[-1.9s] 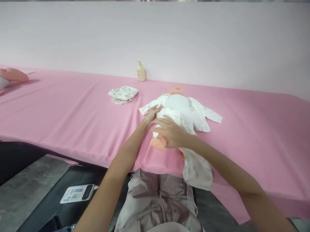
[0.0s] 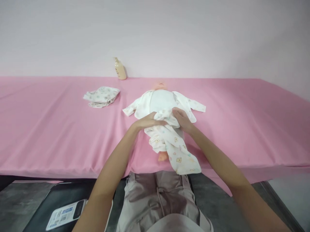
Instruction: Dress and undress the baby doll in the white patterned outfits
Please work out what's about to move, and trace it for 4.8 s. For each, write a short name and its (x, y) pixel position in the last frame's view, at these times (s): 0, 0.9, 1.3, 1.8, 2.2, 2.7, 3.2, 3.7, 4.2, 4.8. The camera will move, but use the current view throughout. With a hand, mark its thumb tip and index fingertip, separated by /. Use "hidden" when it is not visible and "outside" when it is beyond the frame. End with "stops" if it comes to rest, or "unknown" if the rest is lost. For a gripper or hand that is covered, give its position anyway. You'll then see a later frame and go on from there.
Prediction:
white patterned baby pants: (169, 137) (167, 133) (165, 133) stops
left hand: (166, 124)/(168, 120) (164, 122)/(168, 119) (162, 125)/(167, 116) (163, 121)/(166, 114) (164, 121)/(165, 106) (164, 121)/(167, 109) (161, 129)/(168, 113) (162, 124)/(167, 117) (164, 129)/(168, 121) (162, 127)/(165, 123)
right hand: (171, 109)/(172, 116) (167, 116)/(165, 116) (166, 126)/(163, 120) (167, 117)/(165, 114) (169, 118)/(166, 114) (168, 123)/(164, 115) (170, 124)/(163, 119) (171, 121)/(167, 116) (170, 117)/(170, 117) (172, 127)/(165, 117)

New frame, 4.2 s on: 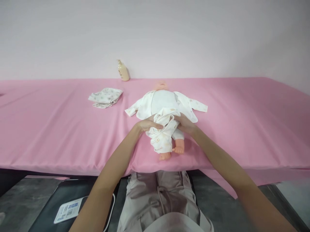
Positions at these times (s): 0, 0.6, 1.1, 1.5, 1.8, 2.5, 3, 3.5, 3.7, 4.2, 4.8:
white patterned baby pants: (163, 130) (162, 131) (162, 132) (163, 132) (163, 130) (170, 134) (166, 129) (167, 129) (168, 128) (170, 133) (172, 124)
left hand: (163, 129)/(168, 121) (161, 127)/(164, 122) (161, 130)/(165, 122) (163, 125)/(167, 117) (161, 121)/(156, 124) (163, 133)/(179, 133) (168, 118)/(173, 106) (170, 121)/(170, 111) (166, 121)/(163, 118) (174, 119)/(179, 115) (183, 144)/(187, 147)
right hand: (170, 116)/(169, 117) (171, 126)/(165, 117) (178, 121)/(176, 120) (176, 113)/(170, 114) (178, 118)/(174, 111) (174, 114)/(175, 107) (174, 117)/(172, 113) (177, 116)/(175, 110) (176, 114)/(174, 108) (177, 112)/(174, 108) (183, 104)/(183, 110)

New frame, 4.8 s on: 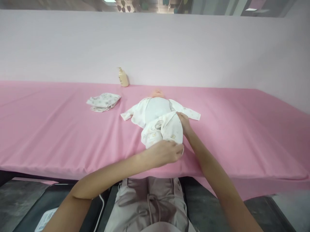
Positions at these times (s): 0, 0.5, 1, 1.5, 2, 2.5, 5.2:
white patterned baby pants: (163, 130) (163, 140) (163, 142) (164, 146) (163, 140) (163, 137) (159, 134)
left hand: (172, 151)/(176, 154) (163, 114)/(161, 121) (164, 127)/(158, 130) (162, 139)/(164, 132) (158, 129)/(149, 129) (147, 118)/(145, 121) (145, 109)/(146, 111)
right hand: (175, 112)/(175, 117) (169, 125)/(178, 124) (168, 122)/(170, 128) (165, 137)/(166, 135) (166, 125)/(170, 123) (169, 121)/(174, 123) (171, 113)/(171, 112)

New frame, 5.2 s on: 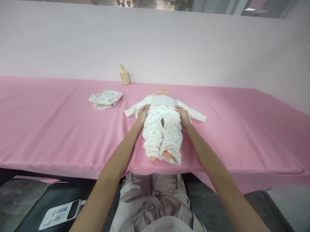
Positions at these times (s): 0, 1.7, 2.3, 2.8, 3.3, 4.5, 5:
white patterned baby pants: (163, 131) (164, 128) (162, 123) (164, 132) stops
left hand: (149, 107)/(151, 108) (150, 105)/(150, 109) (150, 99)/(148, 103) (146, 104)/(140, 102) (143, 105)/(140, 103) unknown
right hand: (175, 110)/(175, 110) (174, 106)/(171, 106) (170, 100)/(175, 106) (178, 103)/(177, 100) (183, 111)/(185, 107) (170, 98)/(169, 98) (165, 95)/(163, 96)

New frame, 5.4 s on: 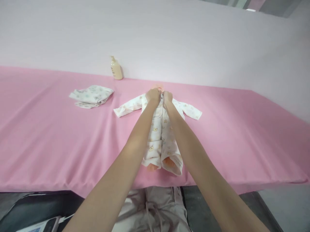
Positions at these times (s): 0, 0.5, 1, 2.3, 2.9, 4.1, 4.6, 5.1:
left hand: (159, 90)/(159, 93) (158, 92)/(158, 93) (155, 91)/(157, 92) (155, 92)/(156, 92) (156, 97)/(158, 91) (157, 98)/(159, 92) (159, 97)/(160, 95) (162, 95)/(164, 96)

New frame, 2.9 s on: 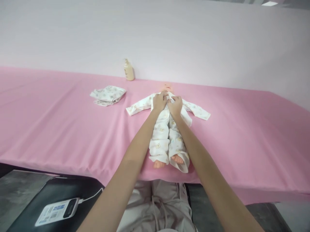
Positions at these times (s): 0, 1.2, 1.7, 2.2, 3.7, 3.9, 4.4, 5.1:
left hand: (165, 97)/(167, 92) (165, 98)/(168, 92) (168, 98)/(169, 95) (171, 96)/(172, 96) (165, 99)/(167, 98) (165, 97)/(167, 99) (166, 98)/(165, 97) (165, 100)/(166, 98)

